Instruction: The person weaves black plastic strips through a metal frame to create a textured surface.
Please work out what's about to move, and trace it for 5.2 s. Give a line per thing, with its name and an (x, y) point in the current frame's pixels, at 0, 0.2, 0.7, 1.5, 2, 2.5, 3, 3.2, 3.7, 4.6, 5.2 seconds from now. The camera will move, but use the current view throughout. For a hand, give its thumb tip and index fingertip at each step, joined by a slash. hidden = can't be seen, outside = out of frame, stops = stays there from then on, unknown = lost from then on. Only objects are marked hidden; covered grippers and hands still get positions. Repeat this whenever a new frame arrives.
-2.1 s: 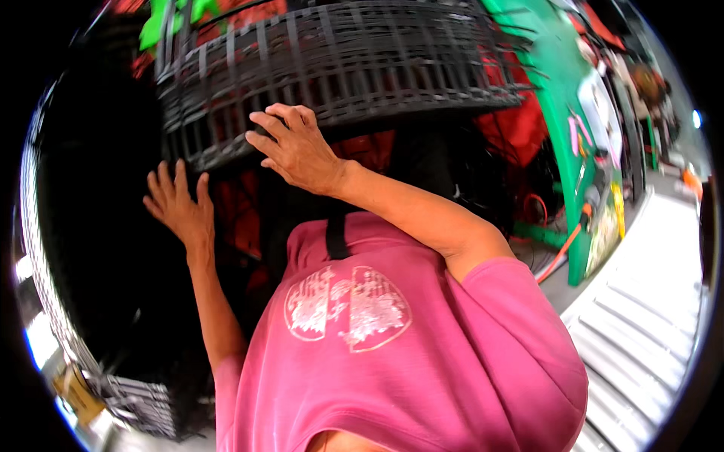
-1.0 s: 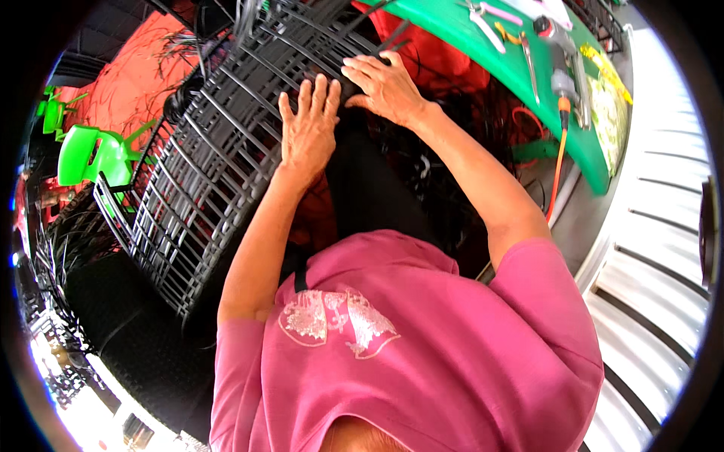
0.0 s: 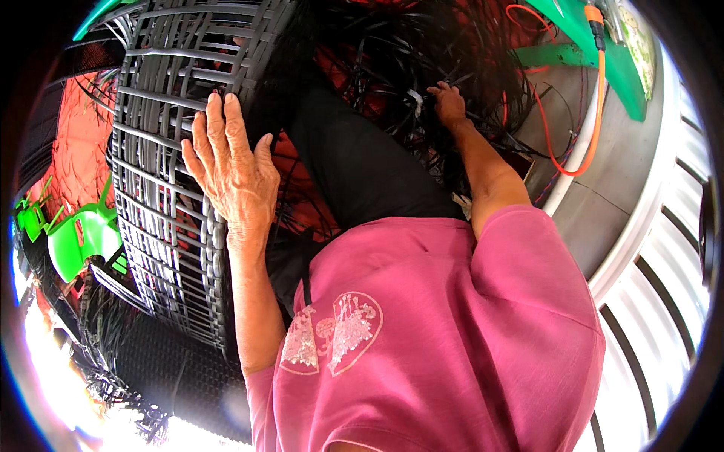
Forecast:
long black plastic strip: hidden hidden (462, 87) (510, 211) (334, 229) (318, 192) (291, 159) (318, 153) (305, 84) (232, 3) (248, 8)
left hand: (262, 134)/(231, 92) (264, 134)/(229, 92) (268, 130)/(233, 90) (461, 273)/(443, 137) (322, 195)/(363, 203) (362, 213)/(397, 195) (226, 146)/(255, 141) (282, 143)/(296, 137) (280, 85)/(277, 79) (250, 14)/(258, 18) (241, 22)/(250, 13)
right hand: (439, 99)/(430, 92) (436, 100)/(429, 98) (465, 91)/(463, 87) (549, 213)/(540, 199) (403, 176)/(394, 145) (282, 201)/(315, 197) (341, 161)/(342, 146) (366, 78)/(361, 68) (323, 81)/(321, 81) outside (250, 21)/(228, 11)

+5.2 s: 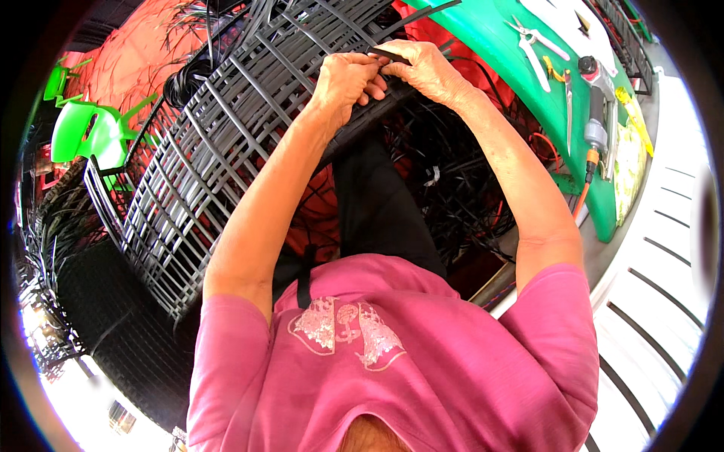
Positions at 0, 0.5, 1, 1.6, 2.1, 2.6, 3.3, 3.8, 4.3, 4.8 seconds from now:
long black plastic strip: (387, 56) (367, 61) (364, 80) (355, 81) (337, 102) (306, 108) (306, 103) (275, 134) (273, 125) (254, 144)
left hand: (378, 64)/(382, 60) (356, 86)/(360, 83) (360, 81)/(365, 85) (325, 118)/(333, 112) (324, 107)/(328, 116) (302, 136)/(310, 130) (300, 128)/(309, 128) (260, 148)/(268, 152) (253, 142)/(260, 128) (246, 149)/(254, 153)
right hand: (383, 67)/(373, 48) (382, 65)/(384, 61) (374, 86)/(363, 72) (355, 85)/(361, 79) (332, 112)/(316, 101) (314, 118)/(315, 113) (309, 113)/(308, 111) (280, 137)/(271, 130) (290, 127)/(289, 123) (261, 150)/(252, 140)

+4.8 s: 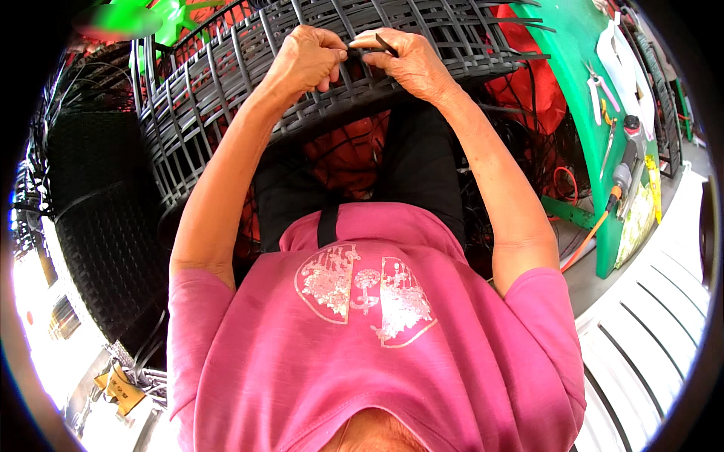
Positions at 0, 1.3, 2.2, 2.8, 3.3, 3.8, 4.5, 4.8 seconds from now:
long black plastic strip: (355, 50) (333, 67) (306, 86) (308, 76) (269, 88) (264, 96) (248, 109) (248, 107)
left hand: (345, 51)/(347, 58) (323, 78)/(329, 80) (301, 91)/(300, 102) (299, 84)/(301, 91) (245, 117)/(255, 105) (257, 113)/(264, 110) (240, 128)/(251, 115) (237, 120)/(250, 107)
right hand: (362, 57)/(356, 45) (330, 80)/(317, 58) (311, 87)/(313, 74) (311, 74)/(306, 61) (281, 93)/(285, 89) (268, 102)/(261, 92) (260, 106)/(268, 106) (258, 105)/(264, 105)

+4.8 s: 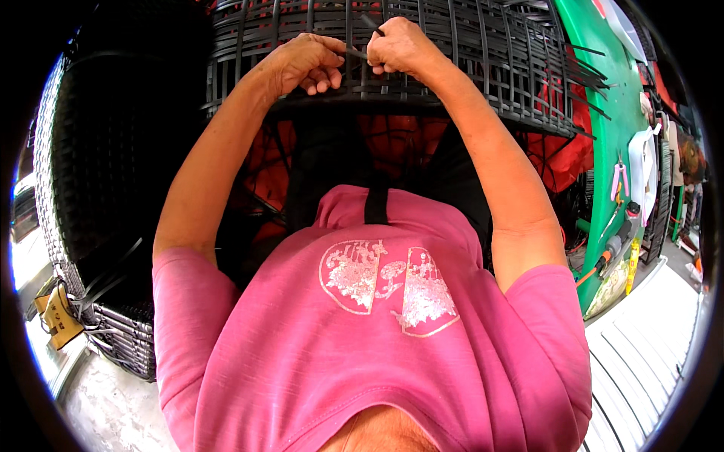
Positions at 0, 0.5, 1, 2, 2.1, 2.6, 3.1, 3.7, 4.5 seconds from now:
long black plastic strip: (356, 53) (350, 62) (312, 53) (287, 62) (288, 60) (290, 56) (240, 67) (254, 62) (212, 83)
left hand: (338, 59)/(352, 54) (342, 62)/(347, 66) (292, 48)/(301, 45) (260, 65)/(268, 61) (265, 67)/(273, 64) (275, 72)/(287, 68) (225, 65)/(226, 78) (232, 66)/(243, 65) (199, 75)/(202, 85)
right hand: (372, 57)/(376, 60) (359, 56)/(359, 55) (326, 55)/(326, 54) (305, 56)/(311, 56) (306, 55)/(313, 56) (309, 51)/(319, 58) (263, 65)/(260, 59) (270, 57)/(279, 60) (221, 85)/(223, 82)

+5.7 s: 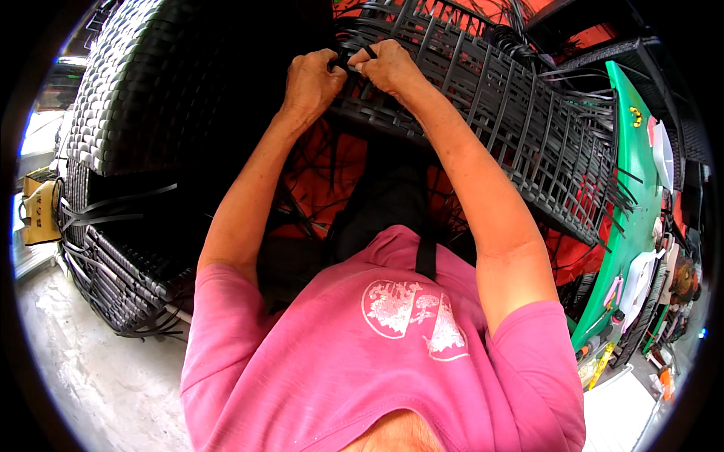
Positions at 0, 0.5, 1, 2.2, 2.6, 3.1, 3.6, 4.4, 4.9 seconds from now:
long black plastic strip: (348, 67) (346, 71) (335, 72) (321, 83) (315, 82) (304, 81) (287, 95) (296, 95) (273, 113)
left hand: (337, 67)/(336, 55) (336, 70)/(337, 56) (322, 70)/(324, 70) (311, 74)/(317, 73) (305, 63)/(304, 68) (299, 71)/(298, 79) (269, 94)/(270, 95) (288, 86)/(287, 87) (260, 117)/(258, 109)
right hand: (357, 63)/(350, 60) (354, 68)/(342, 61) (353, 66)/(351, 62) (445, 148)/(440, 132) (443, 147)/(441, 132) (433, 155)/(432, 131) (440, 147)/(437, 129) unknown

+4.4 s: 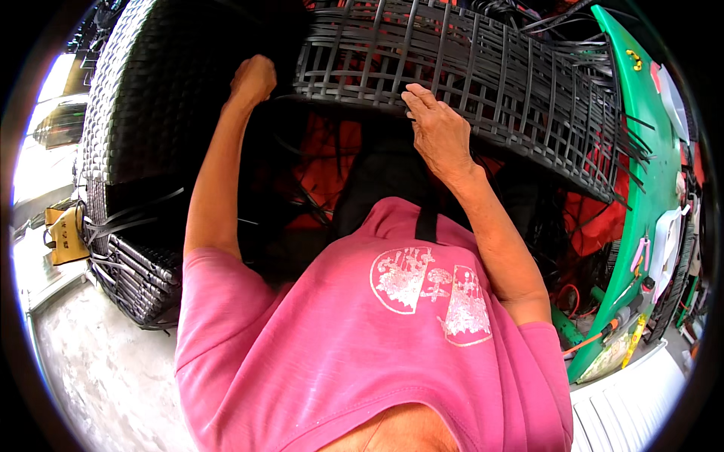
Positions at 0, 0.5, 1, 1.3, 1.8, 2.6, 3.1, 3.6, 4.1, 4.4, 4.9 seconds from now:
long black plastic strip: (281, 90) (263, 110) (289, 87) (290, 82) (260, 131) (269, 97) (279, 90) (277, 85) (287, 77) (269, 85) (494, 130)
left hand: (271, 83)/(271, 85) (251, 116)/(249, 109) (287, 81)/(288, 82) (284, 71)/(279, 76) (279, 139)/(278, 137) (248, 98)/(252, 90) (282, 82)/(268, 87) (273, 73)/(278, 75) (279, 67)/(275, 75) (264, 71)/(266, 74) (248, 79)/(253, 82)

